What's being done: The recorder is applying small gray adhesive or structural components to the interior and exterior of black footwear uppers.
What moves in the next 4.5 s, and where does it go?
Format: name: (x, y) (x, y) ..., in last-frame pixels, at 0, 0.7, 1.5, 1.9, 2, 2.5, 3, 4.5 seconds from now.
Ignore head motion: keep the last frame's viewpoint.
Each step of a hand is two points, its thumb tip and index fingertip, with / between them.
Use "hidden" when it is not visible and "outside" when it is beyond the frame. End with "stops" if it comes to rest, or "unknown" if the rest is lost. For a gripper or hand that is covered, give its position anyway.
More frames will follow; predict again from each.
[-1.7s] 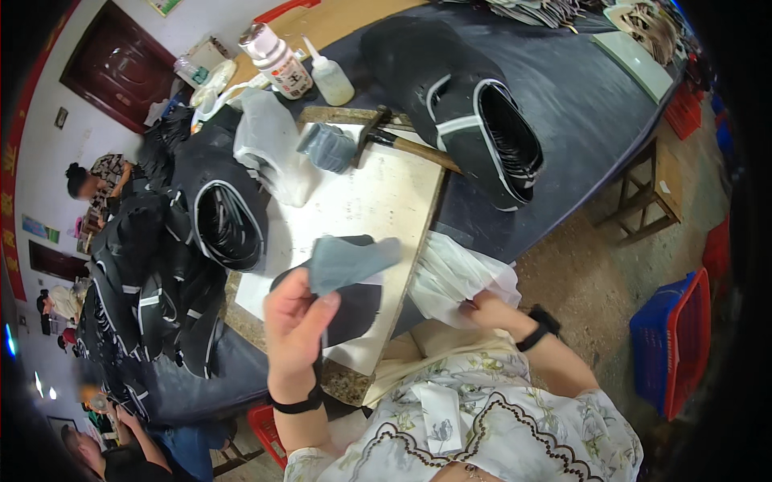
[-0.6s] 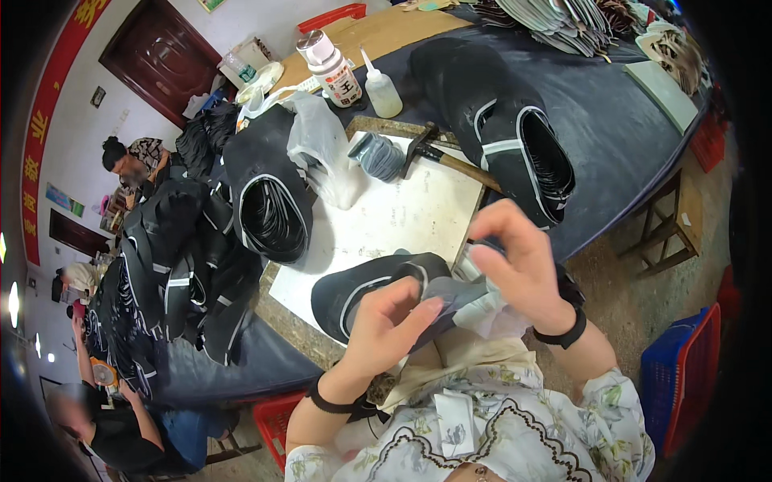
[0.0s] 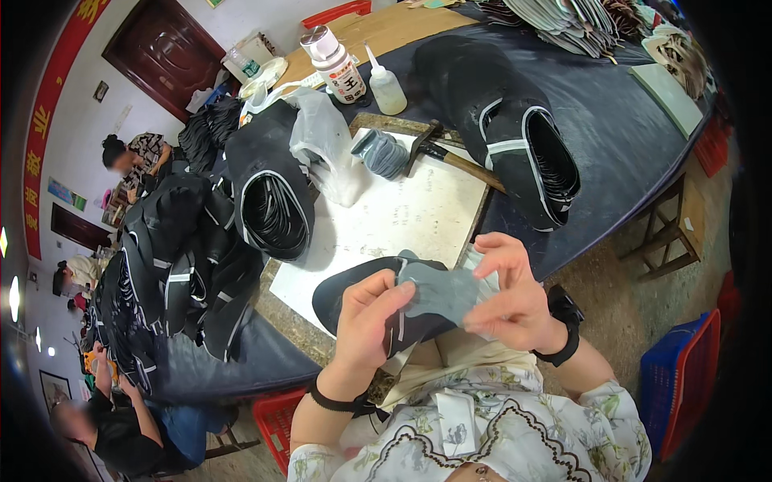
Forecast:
black shoe upper: (374, 301) (357, 298) (376, 294) (373, 289) (376, 289) (366, 295) (371, 303) (401, 292)
gray adhesive patch: (437, 293) (450, 255) (453, 318) (447, 319) (451, 327) (399, 300) (409, 315) (432, 350)
left hand: (409, 284)/(405, 300) (422, 261)/(428, 287) (438, 317)/(432, 309) (431, 330)/(425, 323) (432, 340)/(426, 332) (378, 312)/(375, 315) (385, 335)/(383, 337) (396, 340)/(370, 317)
right hand: (471, 327)/(478, 318) (446, 297)/(441, 292) (449, 294)/(453, 292) (435, 298)/(443, 295) (437, 260)/(443, 258) (435, 285)/(432, 287) (438, 294)/(444, 297) (457, 315)/(461, 290)

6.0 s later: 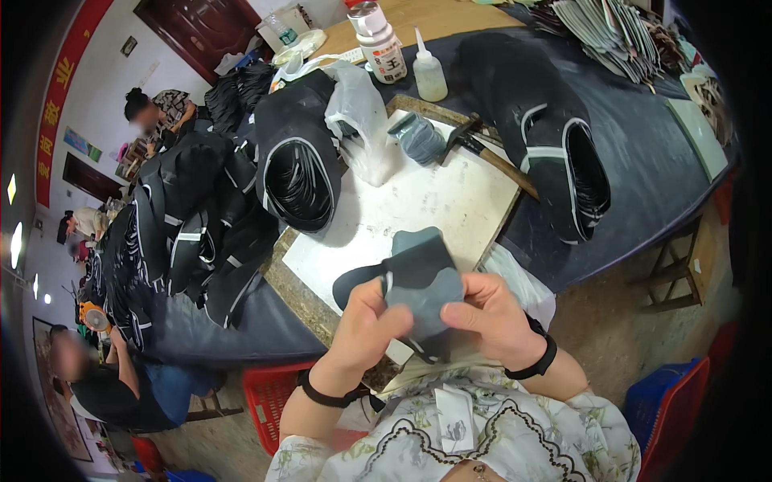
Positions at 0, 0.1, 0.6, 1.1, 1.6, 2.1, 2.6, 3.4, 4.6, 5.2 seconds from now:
black shoe upper: (404, 275) (397, 273) (389, 277) (406, 262) (294, 187) (308, 153) (289, 132) (291, 132) (312, 129) (312, 129)
left hand: (423, 309)/(426, 279) (435, 321)/(437, 290) (405, 287)/(407, 297) (317, 243)/(387, 236) (273, 183)/(252, 184) (294, 153)/(270, 149) (276, 150)/(273, 155) (267, 164)/(259, 156) (425, 269)/(430, 249) (428, 237)/(422, 227)
right hand: (437, 318)/(427, 310) (452, 295)/(439, 295) (430, 307)/(409, 286) (437, 383)/(343, 288) (344, 176)/(342, 177) (331, 188)/(344, 153) (310, 167)/(335, 145) (315, 166)/(336, 147) (470, 190)/(462, 180) (472, 239)/(470, 228)

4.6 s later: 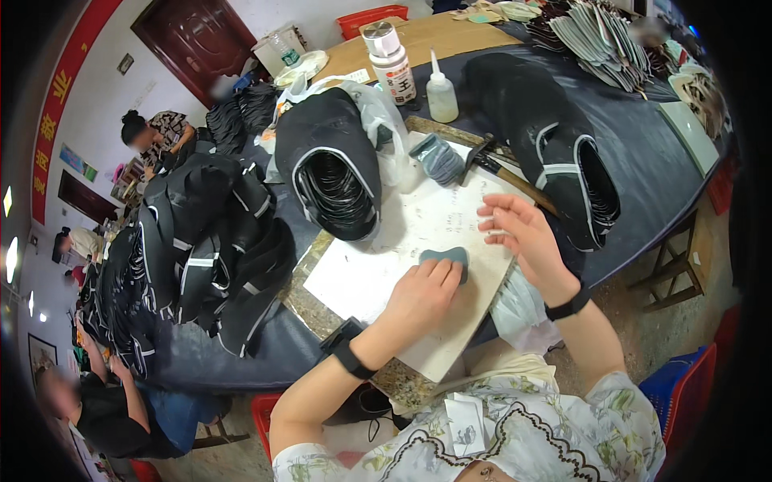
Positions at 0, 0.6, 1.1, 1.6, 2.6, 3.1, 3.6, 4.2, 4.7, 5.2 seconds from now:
gray adhesive patch: hidden hidden hidden hidden (495, 251) (516, 263) (514, 268) (507, 266) (502, 257) (520, 258)
gray adhesive patch: (444, 261) (443, 259) (442, 257) (520, 251) (459, 209) (487, 243) stops
gray adhesive patch: hidden hidden hidden hidden hidden hidden hidden hidden (442, 227) (503, 233)
left hand: (453, 289)/(457, 269) (454, 258)/(449, 248) (431, 276)/(430, 268) (499, 275)/(504, 265) (427, 216)/(429, 220) (497, 280)/(517, 246) (499, 291)/(518, 256) (496, 280)/(502, 268) (421, 208)/(433, 214) (509, 254)/(508, 247)
right hand: (498, 211)/(487, 202) (499, 257)/(496, 247) (503, 264)/(493, 261) (513, 269)/(517, 268) (515, 244)/(513, 249) (521, 267)/(515, 276) (522, 268)/(518, 277) (510, 280)/(507, 287) (527, 266)/(527, 272) (515, 270)/(515, 237)

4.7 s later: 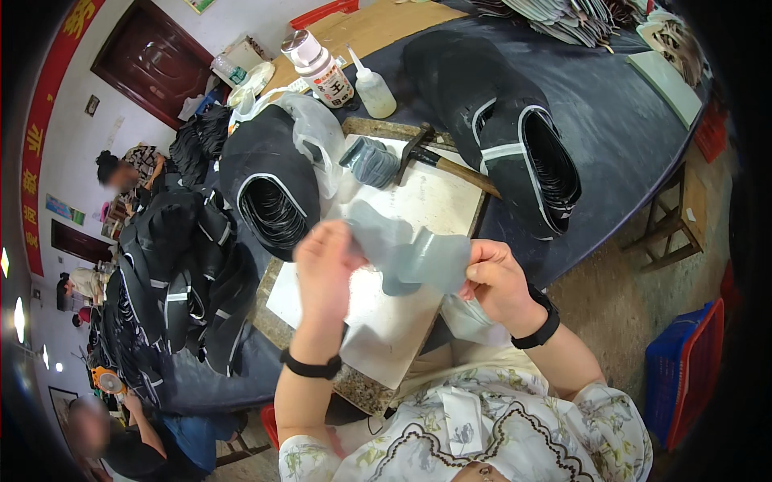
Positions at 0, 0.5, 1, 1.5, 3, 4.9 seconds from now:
black shoe upper: (515, 152) (515, 152) (514, 157) (412, 226) (379, 238) (378, 240)
gray adhesive patch: (437, 261) (450, 265) (620, 256) (453, 270) (434, 287) (416, 248)
gray adhesive patch: (378, 235) (427, 239) stops
left hand: (342, 225)/(357, 227) (434, 264)/(429, 257) (561, 236)/(566, 227) (443, 271)/(445, 242) (409, 296)/(415, 288) (402, 282)/(397, 287)
right hand: (467, 268)/(467, 274) (443, 280)/(444, 241) (622, 259)/(616, 252) (463, 276)/(461, 273) (437, 302)/(444, 294) (438, 271)/(445, 258)

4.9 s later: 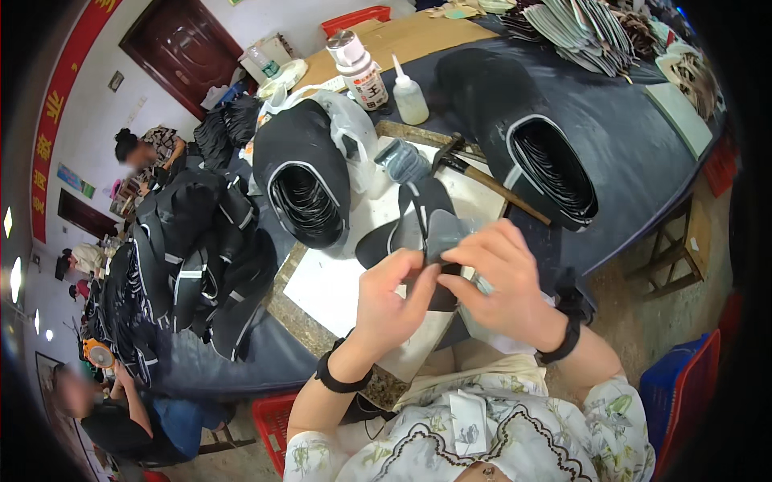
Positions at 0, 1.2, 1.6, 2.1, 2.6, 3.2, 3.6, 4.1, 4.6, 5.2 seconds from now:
black shoe upper: (410, 229) (383, 252) (390, 276) (406, 283) (410, 280) (415, 273) (417, 283) (392, 272) (403, 266) (424, 269)
gray adhesive patch: (449, 237) (440, 246) (412, 261) (465, 323) (467, 341) (439, 330) (445, 340) (428, 323) (428, 332) (451, 334)
left hand: (431, 269)/(426, 273) (425, 262)/(410, 283) (403, 277)/(399, 290) (443, 337)/(429, 340) (455, 354)/(455, 345) (419, 348)/(428, 330) (419, 349)/(427, 336) (391, 326)/(404, 302) (379, 317)/(400, 291) (417, 321)/(433, 297)
right hand: (467, 260)/(475, 247) (511, 216)/(504, 221) (513, 320)/(507, 313) (530, 356)/(525, 344) (461, 327)/(467, 322) (471, 317)/(470, 314) (464, 314)/(461, 307) (476, 304)/(476, 279) (460, 337)/(466, 335) (476, 311)/(478, 324)

